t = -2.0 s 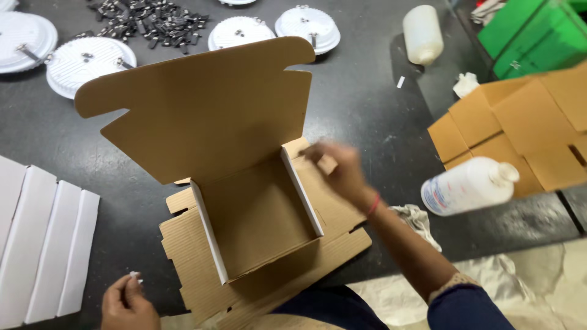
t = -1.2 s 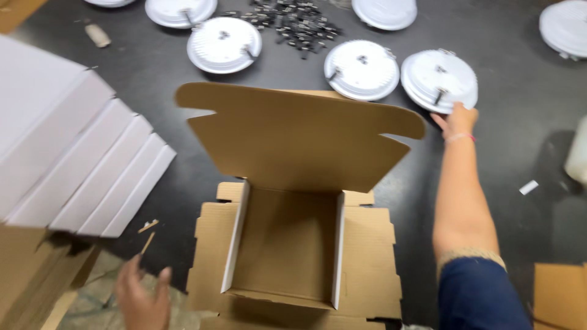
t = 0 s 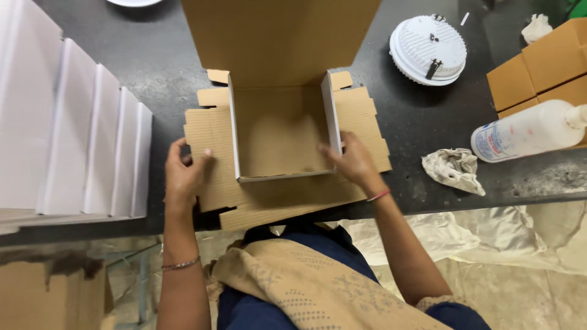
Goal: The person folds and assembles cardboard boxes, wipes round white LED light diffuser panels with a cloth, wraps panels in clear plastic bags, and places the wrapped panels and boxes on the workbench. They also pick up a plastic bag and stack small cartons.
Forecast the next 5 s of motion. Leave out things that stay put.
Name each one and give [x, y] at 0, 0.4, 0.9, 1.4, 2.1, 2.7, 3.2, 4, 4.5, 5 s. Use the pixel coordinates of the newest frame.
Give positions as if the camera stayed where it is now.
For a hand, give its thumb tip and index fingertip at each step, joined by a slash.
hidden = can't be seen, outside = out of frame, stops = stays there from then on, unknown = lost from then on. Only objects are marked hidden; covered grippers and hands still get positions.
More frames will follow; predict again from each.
open cardboard box with lid: [280, 101] [373, 85] [313, 193] [214, 298] outside stops
foldable cardboard box blank: [284, 188] [262, 132] [257, 251] [284, 258] outside [330, 267] [304, 165] [287, 119] [313, 94] [309, 97]
left hand: [208, 154]/[192, 142] [233, 191]/[225, 169] [250, 265]/[228, 244] [253, 309]/[234, 280] outside [235, 282]/[231, 254] [234, 213]/[233, 199] [248, 131]/[241, 127] unknown
right hand: [324, 146]/[339, 133] [391, 154]/[386, 147] [348, 200]/[338, 185] [245, 283]/[237, 269] outside [463, 288]/[485, 277] [384, 196]/[383, 182] [349, 131]/[340, 128] [326, 117]/[350, 104] [306, 121]/[319, 102]

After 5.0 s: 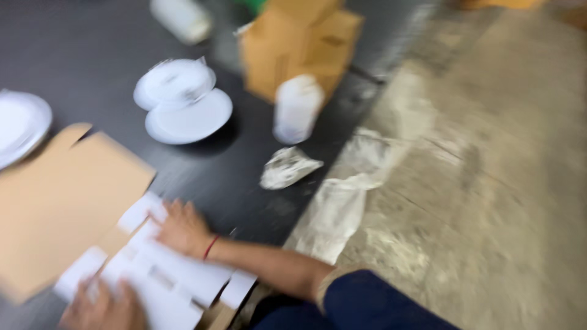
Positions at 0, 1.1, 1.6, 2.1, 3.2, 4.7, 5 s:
foldable cardboard box blank: [105, 243] [161, 267] [166, 270] [146, 246] [163, 237] [155, 237] [157, 230]
left hand: [113, 282]/[96, 281] outside outside outside/[27, 269] [61, 319]/[94, 290] [236, 284]/[213, 279] [211, 256]/[190, 267]
right hand: [152, 239]/[149, 212] [269, 266]/[261, 259] [248, 310]/[224, 306] [225, 278]/[219, 280] [251, 273]/[227, 289] [226, 249]/[210, 250] [212, 257]/[214, 247]

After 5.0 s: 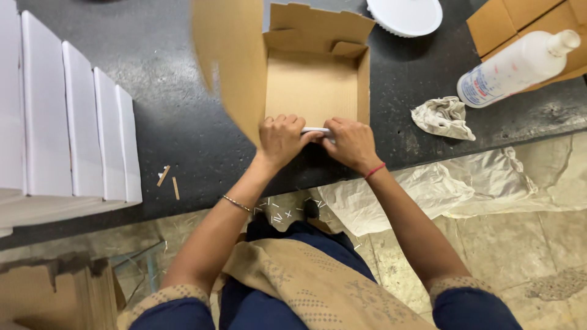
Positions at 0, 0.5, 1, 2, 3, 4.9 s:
foldable cardboard box blank: [303, 82] [314, 84] [311, 82] [301, 77] [308, 106] hidden
left hand: [319, 135]/[299, 130] [276, 116]/[275, 100] [344, 161]/[320, 141] [286, 122]/[279, 115] [327, 166]/[325, 165] [233, 199]/[200, 186]
right hand: [321, 136]/[326, 130] [373, 133]/[352, 108] [375, 106]/[353, 95] [330, 109]/[312, 94] [339, 156]/[338, 143] [305, 200]/[297, 194]

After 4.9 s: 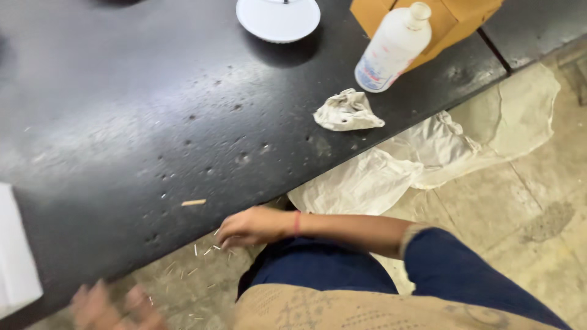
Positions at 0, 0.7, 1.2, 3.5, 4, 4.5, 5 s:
crumpled white wiping cloth: [347, 111] [347, 111] [347, 111] [347, 111] [347, 111] [347, 111] [333, 115]
white plastic sack: [353, 186] [360, 194] [358, 200] [387, 188] [372, 191] stops
left hand: [135, 282]/[89, 282] [208, 225]/[199, 233] [211, 224]/[207, 225] unknown
right hand: [228, 250]/[220, 246] [368, 173]/[375, 158] [347, 211]/[346, 206] [369, 206]/[366, 196] [349, 201]/[339, 200] [362, 190]/[365, 179] [354, 130]/[330, 123]

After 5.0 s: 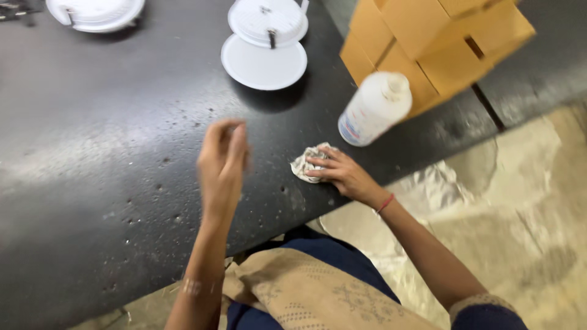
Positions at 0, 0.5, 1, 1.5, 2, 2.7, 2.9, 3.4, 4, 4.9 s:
round white LED panel: [268, 18] [268, 18] [271, 17] [165, 52] [184, 151] [208, 145] [188, 145] [172, 149] [172, 149] [165, 147]
round white LED panel: [264, 62] [264, 62] [264, 62] [264, 62] [264, 62] [264, 62] [264, 62] [262, 60] [267, 58] [290, 33]
crumpled white wiping cloth: [312, 163] [303, 156] [288, 184] [278, 166] [199, 105] [205, 207] [236, 178] [295, 59] [274, 58] [273, 160]
left hand: [237, 140]/[239, 134] [238, 54]/[211, 51] [255, 2]/[243, 11] [178, 78]/[170, 60] [174, 194]/[152, 183] [178, 175]/[167, 167] [141, 163]/[128, 149] [258, 90]/[235, 77] [241, 90]/[241, 84] [138, 149]/[106, 144]
right hand: [334, 178]/[310, 170] [318, 163]/[302, 151] [302, 197]/[282, 191] [297, 170]/[281, 163] [215, 115]/[199, 103] [237, 202]/[215, 204] [265, 182]/[242, 178] [291, 76]/[291, 55] [277, 75]/[259, 61] [301, 166]/[275, 154]

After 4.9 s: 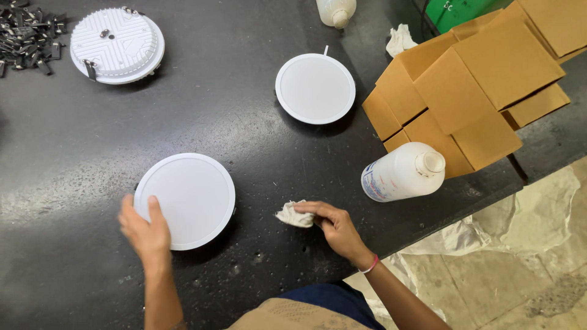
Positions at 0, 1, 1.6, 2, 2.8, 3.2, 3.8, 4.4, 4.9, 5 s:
round white LED panel: [184, 201] [297, 159] stops
round white LED panel: [116, 44] [117, 53] [162, 144] [187, 197] [193, 201] [193, 201] [193, 201] [207, 185] [214, 184] [213, 184]
round white LED panel: hidden [119, 69] [140, 89] stops
crumpled white wiping cloth: [294, 215] [301, 219] [282, 230] [341, 210] [472, 153] [452, 222] [463, 165] [233, 164] [172, 195] [161, 196]
white labelled plastic bottle: [404, 172] [404, 172] [404, 172] [404, 172] [415, 178] [544, 213] [411, 182] [415, 171] stops
left hand: [156, 197]/[123, 192] [121, 75]/[123, 82] unknown
right hand: [323, 222]/[297, 210] [327, 232]/[306, 214] [313, 240]/[288, 223] [371, 225]/[359, 202] [494, 159]/[479, 155] [476, 218]/[458, 211] [481, 172]/[474, 175] [243, 164]/[246, 161] [198, 204]/[174, 191] [190, 199]/[162, 185]

